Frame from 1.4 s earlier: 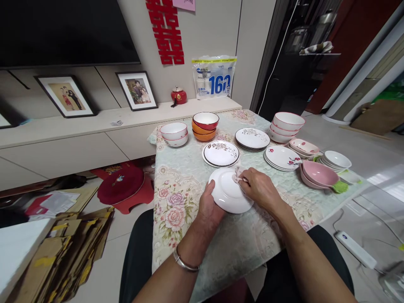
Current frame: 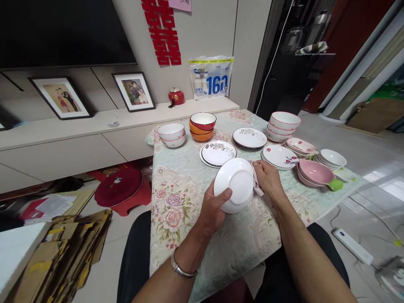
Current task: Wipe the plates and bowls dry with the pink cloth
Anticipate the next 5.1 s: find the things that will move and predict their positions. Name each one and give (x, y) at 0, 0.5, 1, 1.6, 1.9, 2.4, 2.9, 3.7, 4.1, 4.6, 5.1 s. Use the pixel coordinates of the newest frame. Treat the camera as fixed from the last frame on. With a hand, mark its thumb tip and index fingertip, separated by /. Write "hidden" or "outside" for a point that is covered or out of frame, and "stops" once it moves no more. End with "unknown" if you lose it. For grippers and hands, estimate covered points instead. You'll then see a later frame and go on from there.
white plate with brown floral pattern: (234, 185) (251, 191) (247, 193) (242, 187) (240, 191) stops
pink cloth: (256, 181) (248, 167) (257, 175) (259, 172) (257, 170) (241, 179) (227, 191) (232, 189) (227, 188) (238, 180) (233, 198)
left hand: (232, 188)/(227, 172) (251, 215)/(262, 198) (240, 211)/(251, 199) (234, 200)/(238, 182) (233, 202)/(234, 183) (230, 204)/(229, 180) (229, 206)/(229, 183) (229, 206)/(228, 181) stops
right hand: (254, 162)/(250, 168) (256, 161)/(252, 168) (252, 178)/(249, 173) (252, 175)/(248, 170) (259, 166)/(257, 162) (249, 178)/(240, 173) (237, 186)/(223, 186) (248, 186)/(233, 187) (228, 184)/(228, 186) (241, 178)/(236, 174) (237, 197)/(226, 193)

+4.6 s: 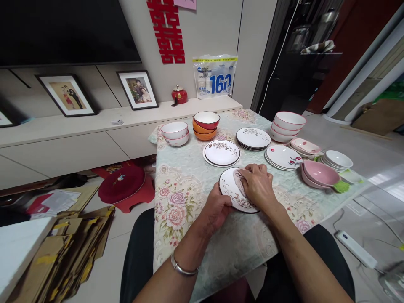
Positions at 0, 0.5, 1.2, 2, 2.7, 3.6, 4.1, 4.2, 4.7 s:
pink cloth: (242, 180) (237, 198) (237, 203) (250, 188) (253, 202) (244, 183) (250, 183) (243, 180) (237, 179)
left hand: (233, 205)/(233, 180) (233, 206)/(234, 180) (233, 206)/(236, 182) (234, 205)/(235, 181) (234, 201)/(235, 181) (231, 207)/(228, 182) (232, 190)/(228, 179) (230, 188)/(226, 182) (222, 178)/(228, 177)
right hand: (245, 178)/(239, 174) (241, 196)/(230, 192) (240, 199)/(232, 199) (258, 182)/(253, 182) (263, 201)/(248, 204) (244, 177)/(239, 176) (252, 178)/(249, 177) (245, 178)/(239, 176) (240, 179)/(233, 176)

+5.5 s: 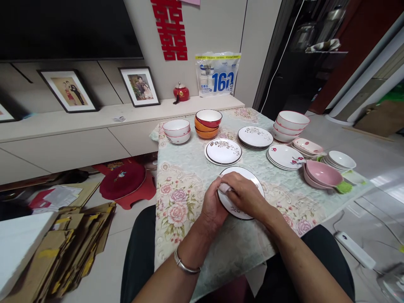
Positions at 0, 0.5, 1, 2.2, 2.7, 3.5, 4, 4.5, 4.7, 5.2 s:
pink cloth: (225, 188) (251, 187) (226, 187) (224, 182) (252, 189) (233, 179) (245, 193) (226, 197) (230, 180) (247, 198)
left hand: (222, 177)/(231, 175) (222, 178)/(226, 175) (221, 178)/(227, 177) (227, 183)/(226, 177) (225, 179)/(222, 174) (218, 176)/(229, 175) (219, 179)/(224, 177) (218, 174)/(229, 172) (222, 178)/(224, 171) (222, 182)/(222, 173)
right hand: (228, 190)/(218, 184) (259, 186)/(253, 184) (233, 190)/(222, 184) (230, 184)/(220, 176) (256, 182)/(254, 182) (239, 181)/(231, 178) (247, 190)/(245, 190) (230, 197)/(220, 199) (238, 183)/(229, 180) (248, 192)/(248, 192)

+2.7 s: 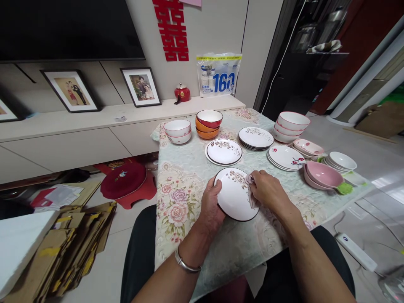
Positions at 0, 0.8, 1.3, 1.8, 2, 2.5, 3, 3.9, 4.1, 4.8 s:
pink cloth: (252, 189) (233, 180) (245, 193) (226, 198) (231, 180) (247, 198) (226, 197) (241, 185) (225, 190) (251, 189)
left hand: (225, 179)/(222, 174) (219, 176)/(229, 175) (220, 179)/(225, 177) (219, 174)/(229, 173) (222, 178)/(224, 171) (222, 182)/(223, 173) (221, 175)/(225, 172) (222, 179)/(224, 178) unknown
right hand: (256, 183)/(254, 183) (240, 182)/(231, 179) (247, 190)/(245, 190) (230, 197)/(221, 199) (238, 183)/(229, 180) (248, 193)/(248, 193) (228, 197)/(220, 196) (242, 182)/(239, 179) (233, 191)/(222, 188) (260, 186)/(252, 185)

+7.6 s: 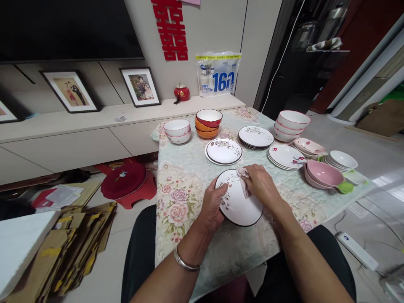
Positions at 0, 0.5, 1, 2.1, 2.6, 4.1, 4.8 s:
white plate with brown floral pattern: (239, 198) (243, 199) (236, 191) (237, 189) (231, 181) (237, 191) (234, 189)
pink cloth: (244, 180) (245, 178) (251, 181) (251, 173) (249, 169) (256, 191) (254, 177)
left hand: (232, 185)/(228, 176) (237, 186)/(232, 173) (227, 180)/(223, 172) (228, 178)/(226, 176) (219, 176)/(218, 172) (225, 177)/(227, 176) (222, 178)/(223, 175)
right hand: (246, 176)/(243, 175) (245, 175)/(239, 168) (249, 176)/(253, 180) (248, 171)/(248, 169) (251, 169)/(245, 160) (249, 170)/(248, 173) (261, 164)/(256, 154)

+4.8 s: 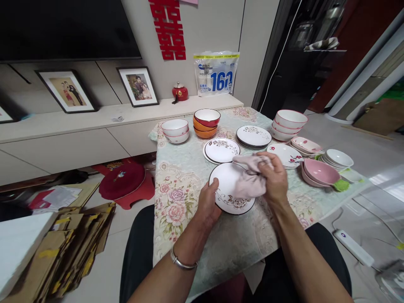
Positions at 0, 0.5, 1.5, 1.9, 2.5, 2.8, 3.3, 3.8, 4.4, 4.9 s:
white plate with brown floral pattern: (232, 189) (229, 187) (236, 191) (235, 190) (235, 191) (235, 190) (238, 191) (234, 189) (232, 184) (242, 205)
pink cloth: (251, 176) (236, 180) (221, 176) (231, 198) (226, 177) (235, 204) (247, 169) (236, 182) (251, 171) (246, 172)
left hand: (220, 177)/(221, 175) (216, 177)/(218, 173) (209, 173)/(229, 170) (208, 174)/(229, 172) (212, 174)/(231, 171) (213, 174)/(231, 172) (216, 176)/(227, 173) (215, 175)/(224, 172) (209, 172)/(221, 168) (233, 183)/(236, 181)
right hand: (257, 163)/(253, 153) (243, 190)/(238, 187) (226, 182)/(219, 176) (231, 200)/(223, 200) (232, 184)/(227, 181) (240, 205)/(229, 206) (252, 173)/(248, 171) (242, 186)/(236, 187) (245, 168)/(243, 168) (246, 177)/(242, 170)

